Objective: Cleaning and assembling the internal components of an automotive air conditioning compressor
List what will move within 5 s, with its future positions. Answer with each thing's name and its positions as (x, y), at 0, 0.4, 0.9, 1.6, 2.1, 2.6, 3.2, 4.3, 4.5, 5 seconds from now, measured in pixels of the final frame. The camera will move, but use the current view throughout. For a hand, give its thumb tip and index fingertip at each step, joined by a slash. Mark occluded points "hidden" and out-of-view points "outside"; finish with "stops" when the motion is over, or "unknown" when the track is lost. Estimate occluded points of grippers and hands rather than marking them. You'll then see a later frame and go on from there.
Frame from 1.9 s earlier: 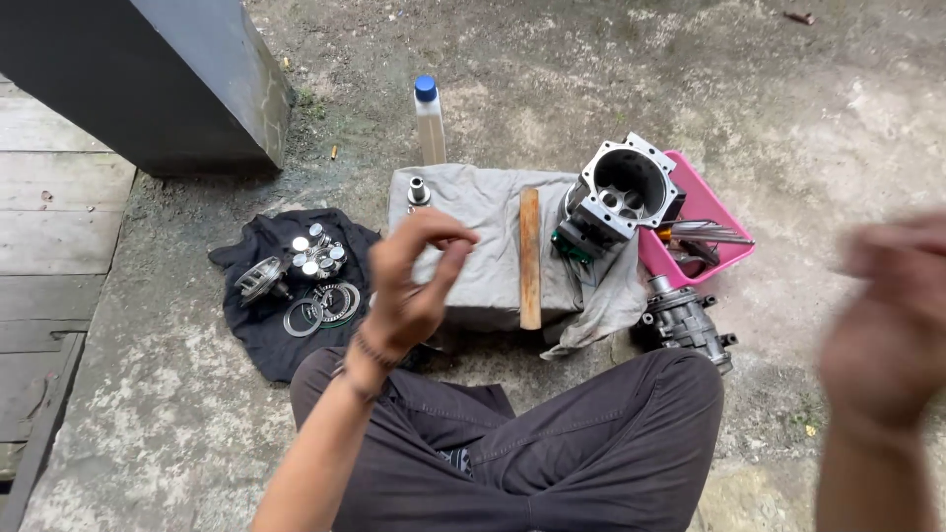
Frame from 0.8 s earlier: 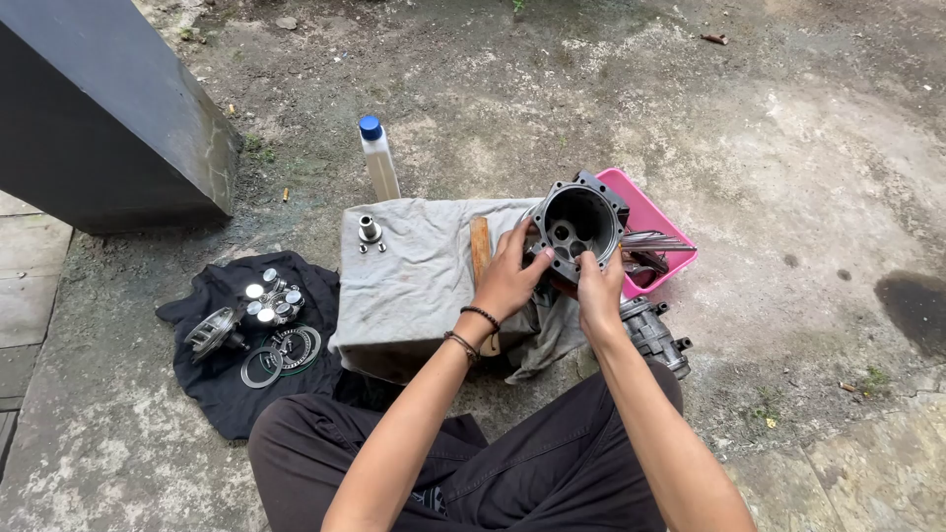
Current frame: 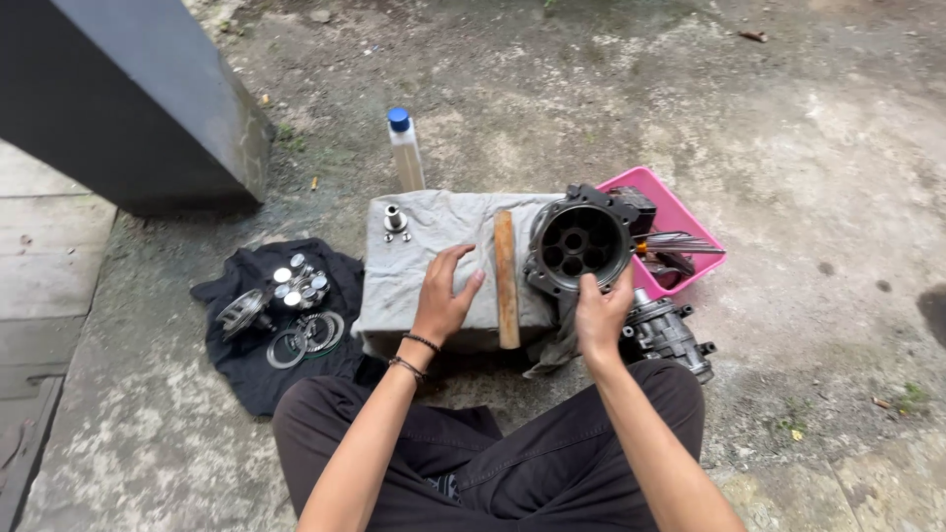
silver compressor housing: (579, 247) (576, 226) (568, 217) stops
left hand: (483, 276)/(476, 248) (405, 264)/(406, 250) (377, 257)/(360, 226) (383, 251)/(385, 244) (383, 253)/(385, 243) (382, 254)/(388, 246) (374, 250)/(375, 243) (302, 338)/(301, 330) (300, 338)/(300, 330) (294, 301)/(296, 317)
right hand: (581, 277)/(596, 249) (594, 244)/(602, 232) (580, 227)/(621, 207) (393, 255)/(386, 238) (396, 252)/(392, 239) (416, 258)/(415, 243) stops

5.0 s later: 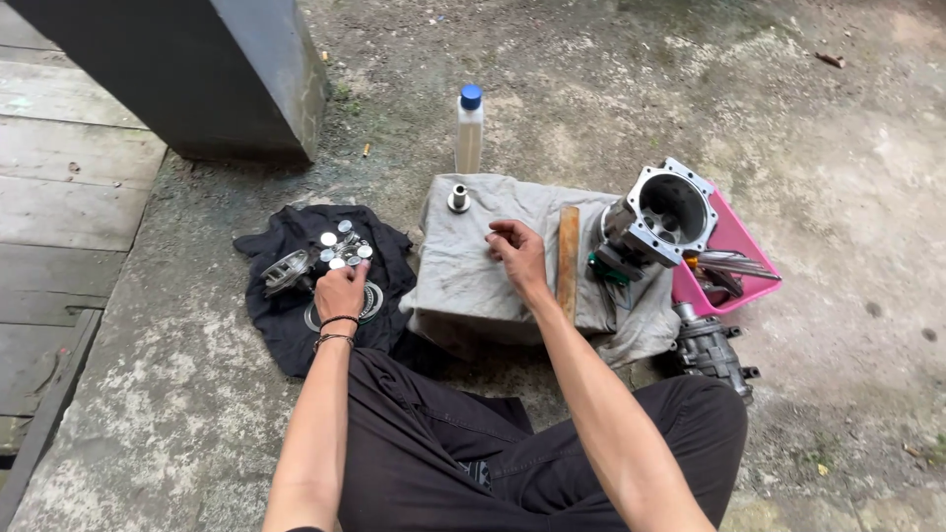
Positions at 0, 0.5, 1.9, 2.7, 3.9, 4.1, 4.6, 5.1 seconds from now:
silver compressor housing: (655, 222) (655, 222) (655, 218) (666, 222) (604, 253) (602, 253) (620, 253) (618, 252)
wooden stick: (568, 267) (568, 267) (568, 267) (568, 267) (568, 267) (568, 267) (568, 267) (560, 297)
left hand: (359, 265)/(357, 280) (500, 243)/(498, 221) (648, 345)/(659, 324) (604, 274)/(601, 255) (578, 280)/(578, 250) (578, 278)/(576, 254) (586, 289)/(576, 237) (573, 316)/(561, 281)
right hand: (493, 236)/(493, 224) (601, 281)/(604, 265) (667, 232)/(675, 223) (676, 242)/(685, 228) (623, 281)/(650, 227) (620, 281)/(648, 228) (634, 280)/(660, 228) (635, 275)/(660, 227)

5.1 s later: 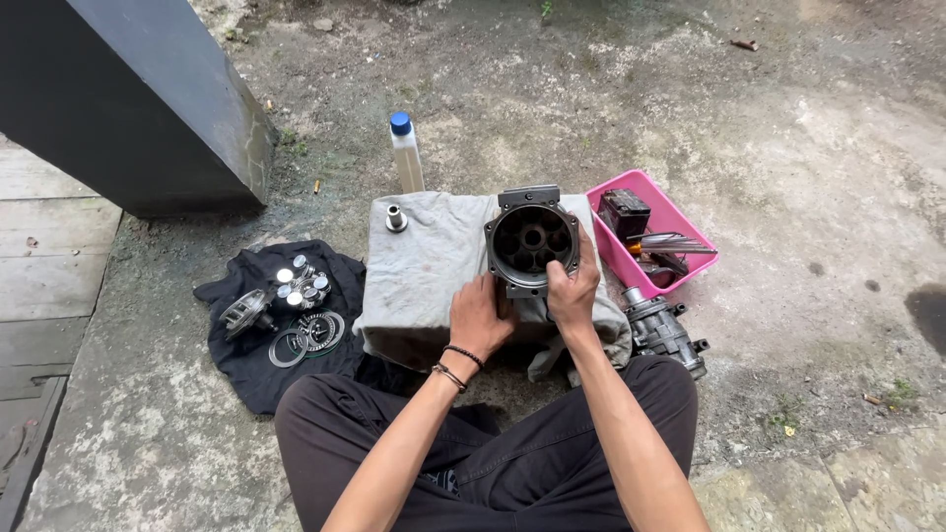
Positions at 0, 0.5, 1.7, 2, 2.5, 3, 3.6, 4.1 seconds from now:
silver compressor housing: (532, 242) (534, 242) (491, 241) (495, 242) (529, 251) stops
wooden stick: (501, 297) (455, 252) hidden hidden hidden hidden hidden hidden
left hand: (511, 314)/(496, 281) (456, 290)/(443, 259) (467, 253)/(459, 240) (467, 251)/(457, 248) (504, 239)/(491, 240) (496, 254)/(492, 234) (495, 258)/(488, 250) (494, 259)/(489, 248)
right hand: (550, 263)/(566, 215) (551, 262)/(567, 214) (516, 257)/(519, 206) (520, 259)/(520, 207) (552, 272)/(561, 219) (552, 272)/(563, 223) (550, 268)/(557, 218) (550, 269)/(557, 219)

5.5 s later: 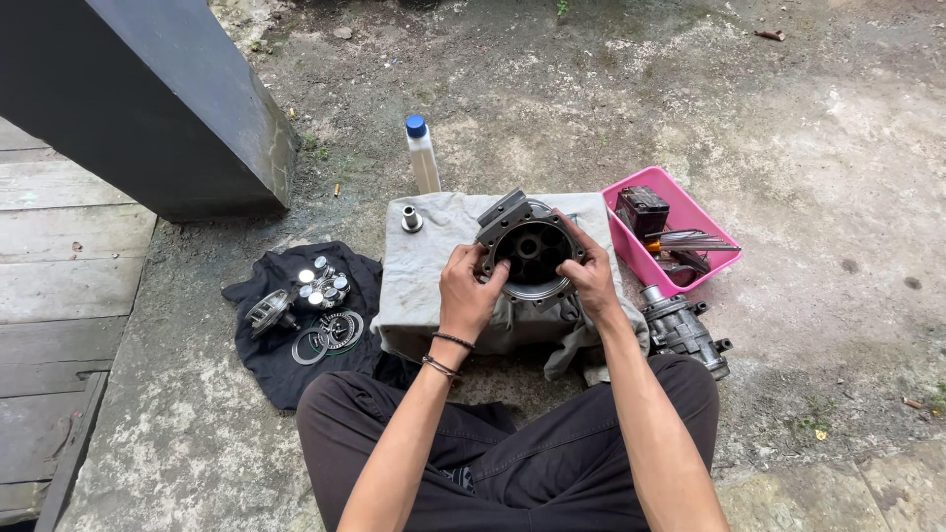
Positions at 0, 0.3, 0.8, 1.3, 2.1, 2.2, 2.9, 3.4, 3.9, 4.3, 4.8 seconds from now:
silver compressor housing: (528, 250) (526, 250) (526, 251) (517, 269) (526, 267) (525, 267) (534, 271) (552, 247) (530, 248) (528, 250) (527, 261)
left hand: (505, 264)/(493, 256) (500, 265)/(491, 259) (502, 275)/(492, 263) (484, 258)/(486, 256) (508, 285)/(484, 251) (509, 289)/(484, 251) (499, 301)/(521, 263) (502, 309)/(506, 242) (504, 274)/(498, 240) (509, 290)/(491, 250) (466, 299)/(458, 259)
right hand: (559, 272)/(561, 210) (554, 272)/(555, 212) (557, 277)/(559, 216) (546, 305)/(546, 251) (527, 317)/(560, 260) (538, 320)/(562, 265) (562, 268)/(554, 281) (537, 275)/(561, 257) (496, 288)/(555, 251) (498, 297)/(548, 260) (561, 309)/(573, 276)

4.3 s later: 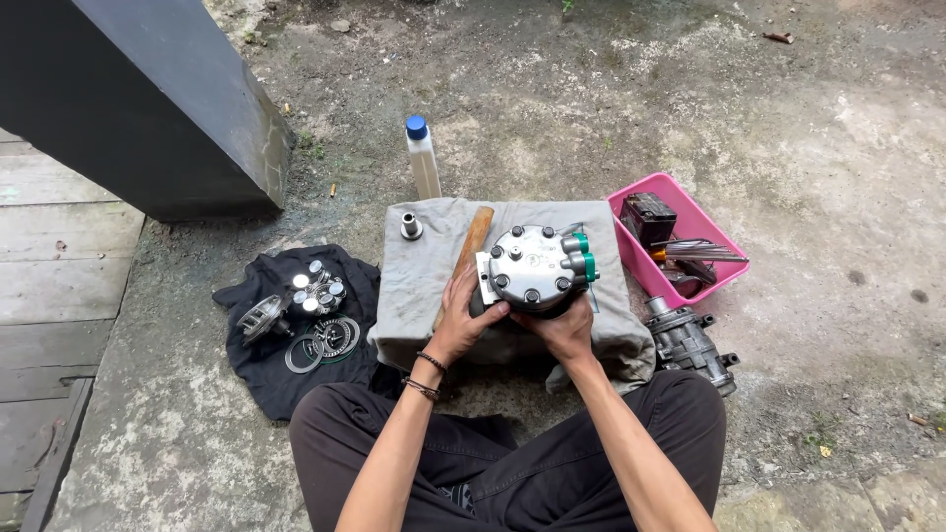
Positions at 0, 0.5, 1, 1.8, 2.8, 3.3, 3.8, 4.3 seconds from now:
open-end wrench: hidden (573, 320) (573, 320) (574, 321) (634, 299) (580, 332) (592, 326) (604, 297)
left hand: (512, 310)/(492, 266) (466, 316)/(459, 274) (466, 319)/(452, 280) (568, 321)/(522, 225) (553, 316)/(519, 242) stops
right hand: (500, 316)/(552, 278) (565, 329)/(577, 295) (591, 320)/(595, 315) (567, 331)/(579, 331) (644, 317)/(643, 312) (588, 343)/(565, 335) (594, 328)/(577, 317) (587, 286)/(597, 285)

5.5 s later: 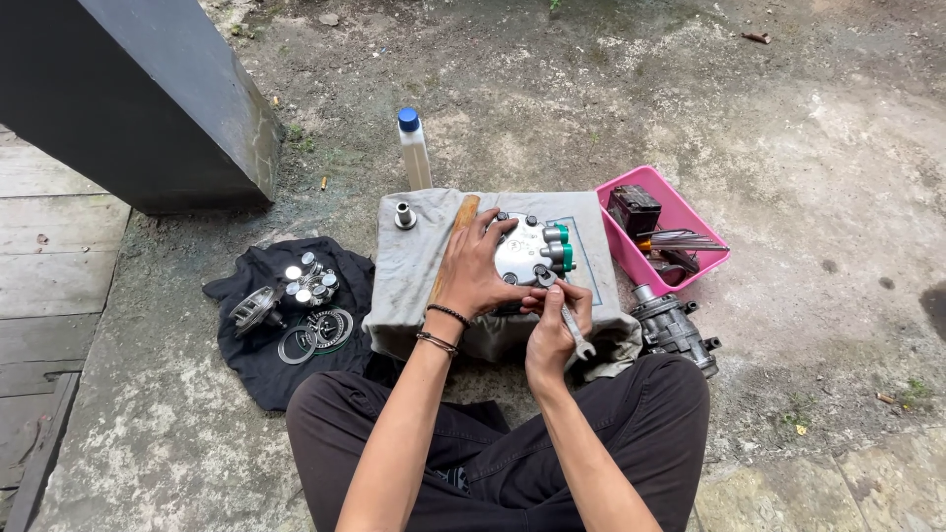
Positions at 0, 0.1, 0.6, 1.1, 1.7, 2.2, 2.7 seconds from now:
open-end wrench: (566, 315) (556, 317) (561, 312) (586, 291) (610, 306) (615, 341) (571, 360)
left hand: (540, 295)/(516, 224) (535, 297)/(516, 224) (522, 304)/(513, 223) (516, 300)/(502, 222) (523, 303)/(497, 228) (497, 247)/(509, 228) (466, 255)/(477, 206)
right hand: (556, 284)/(554, 282) (549, 283)/(547, 282) (548, 280)/(549, 278) (546, 268)/(544, 263) (585, 286)/(588, 287) (592, 322)/(588, 310) (586, 354)/(572, 317)

